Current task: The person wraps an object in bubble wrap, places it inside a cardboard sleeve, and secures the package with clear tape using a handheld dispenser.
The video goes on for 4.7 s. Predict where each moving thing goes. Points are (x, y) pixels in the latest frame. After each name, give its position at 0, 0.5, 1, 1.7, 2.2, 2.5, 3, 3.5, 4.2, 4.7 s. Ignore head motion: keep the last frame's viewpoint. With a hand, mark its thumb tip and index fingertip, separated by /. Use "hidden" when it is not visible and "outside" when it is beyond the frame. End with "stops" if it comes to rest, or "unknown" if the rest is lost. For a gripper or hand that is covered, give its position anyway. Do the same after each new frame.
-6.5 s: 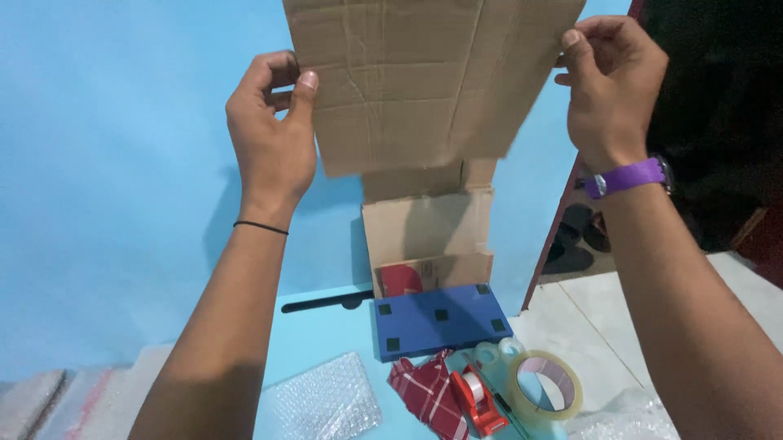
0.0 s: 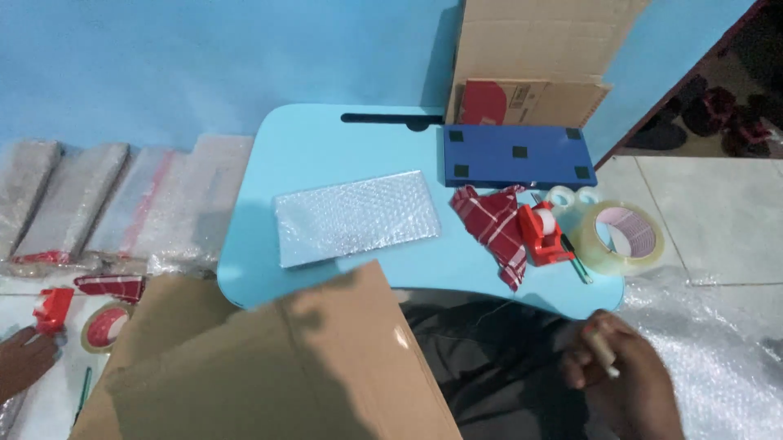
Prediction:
brown cardboard sheet: hidden (361, 302) (388, 321) (358, 203) (364, 213) (361, 203) (365, 204) (363, 209) (355, 205) (316, 162)
right hand: (597, 324)/(583, 329) (490, 345)/(470, 338) (479, 315)/(477, 280) (440, 213)/(452, 187) (384, 230)/(388, 198) (418, 303)/(415, 294) (447, 361)/(444, 363) (411, 340)/(411, 311) (393, 340)/(387, 321) (383, 248)/(363, 212)

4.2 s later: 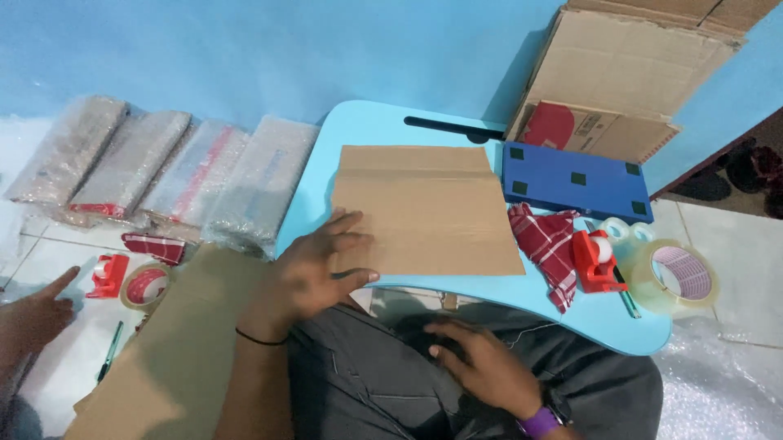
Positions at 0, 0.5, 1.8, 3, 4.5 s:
brown cardboard sheet: (426, 210) (405, 163) (406, 178) (428, 231) (400, 253)
bubble-wrapped blue box: hidden (402, 221) (474, 349) (422, 191) (399, 245)
left hand: (371, 282)/(367, 241) (353, 209)/(348, 194) (361, 241)/(362, 233) (371, 213)/(348, 218) (376, 352)/(355, 300)
right hand: (436, 351)/(428, 331) (440, 257)/(427, 218) (515, 422)/(501, 327) (483, 174)/(499, 141) (490, 294)/(474, 239)

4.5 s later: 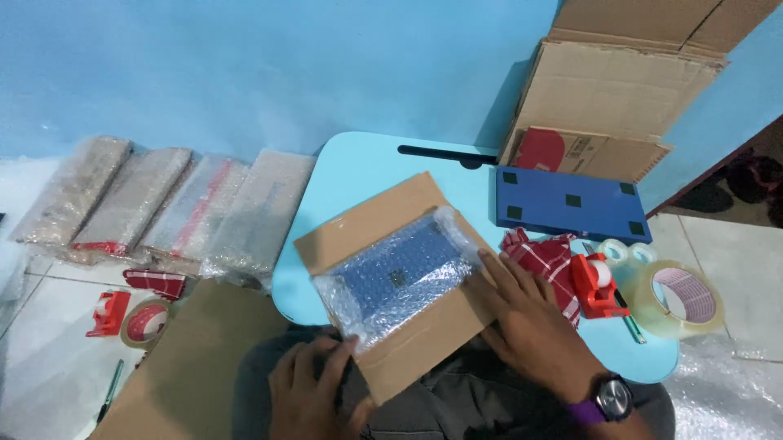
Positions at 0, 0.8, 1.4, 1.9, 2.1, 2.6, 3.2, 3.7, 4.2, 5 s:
brown cardboard sheet: (398, 291) (407, 273) (416, 264) (417, 263) (417, 263) (432, 266) (426, 268) (426, 276) stops
bubble-wrapped blue box: (398, 277) (404, 273) (415, 262) (414, 255) (417, 258) (421, 250) (429, 268) (430, 276) (432, 280) (427, 274)
left hand: (374, 394)/(353, 340) (329, 303)/(302, 267) (400, 353)/(392, 305) (405, 362)/(398, 308) (419, 374)/(419, 319) (413, 306)/(425, 280) (428, 273)/(417, 231) (420, 274)/(419, 245) (421, 272)/(423, 253) (421, 274)/(423, 252)
right hand: (489, 331)/(471, 276) (464, 352)/(479, 305) (414, 322)/(435, 277) (397, 338)/(427, 285) (437, 339)/(435, 274) (448, 309)/(454, 262) (448, 297)/(452, 269) (439, 284)/(438, 255) (434, 288)/(434, 263) (426, 327)/(437, 261)

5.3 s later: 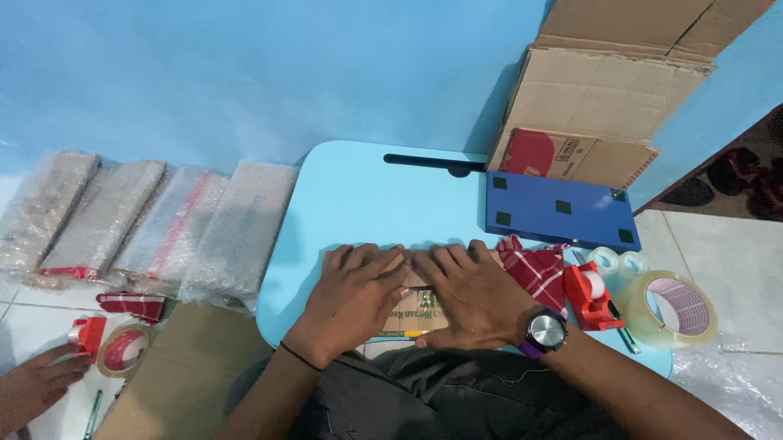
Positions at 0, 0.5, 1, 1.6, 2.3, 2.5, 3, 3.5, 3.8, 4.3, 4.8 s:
brown cardboard sheet: (414, 293) (415, 296) (413, 294) (411, 296) (433, 296) (425, 292) (384, 231) (415, 252) (426, 268) (420, 276) (420, 276)
bubble-wrapped blue box: (417, 288) (419, 291) (413, 289) (414, 293) (441, 290) (435, 283) (391, 215) (413, 236) (422, 205) (416, 224) (416, 224)
large clear packing tape roll: (668, 309) (668, 309) (668, 309) (668, 309) (683, 314) (682, 310) (522, 381) (487, 274) (435, 248) (438, 268) (437, 276)
left hand: (407, 288)/(407, 276) (407, 290)/(411, 276) (394, 292)/(380, 249) (392, 296)/(394, 262) (397, 297)/(399, 263) (395, 290)/(395, 257) (381, 241)/(349, 227) (423, 277)/(383, 245) (426, 293)/(394, 261) (423, 287)/(413, 231) (407, 311)/(391, 251)
right hand: (417, 347)/(418, 264) (413, 355)/(416, 264) (424, 349)/(421, 254) (427, 302)/(423, 260) (682, 359)/(684, 338) (698, 366)/(696, 351) (584, 415)/(556, 393) (525, 311)/(510, 279) (471, 258)/(455, 249) (474, 289)/(461, 274) (486, 275)/(477, 267)

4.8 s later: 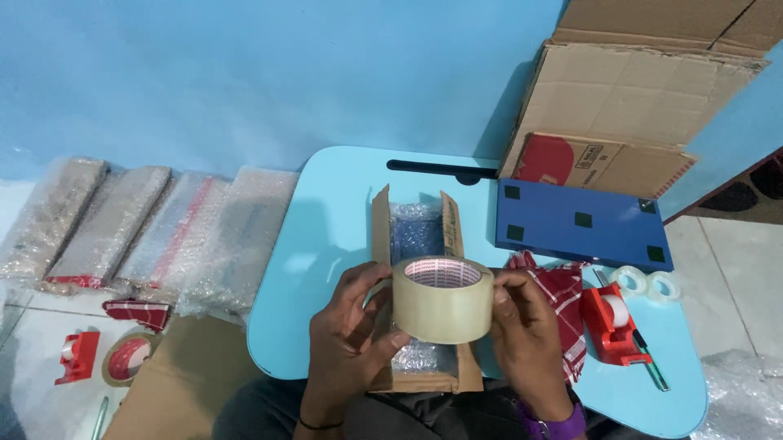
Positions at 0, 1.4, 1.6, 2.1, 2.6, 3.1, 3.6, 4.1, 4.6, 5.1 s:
large clear packing tape roll: (442, 298) (444, 294) (453, 291) (451, 292) (454, 296) (453, 299) (459, 294) (448, 290) (454, 289) (454, 293)
left hand: (408, 340)/(390, 273) (423, 326)/(403, 263) (421, 325)/(405, 268) (434, 334)/(405, 271) (424, 329)/(404, 265) (432, 342)/(407, 265) (426, 335)/(412, 267) (421, 323)/(390, 255) (404, 306)/(410, 273) (413, 308)/(405, 267)
right hand: (497, 296)/(488, 286) (474, 318)/(482, 275) (498, 306)/(477, 269) (497, 304)/(480, 265) (512, 298)/(472, 278) (491, 316)/(485, 273) (514, 297)/(486, 284) (507, 297)/(479, 272) (510, 292)/(485, 285) (511, 293)/(483, 272)

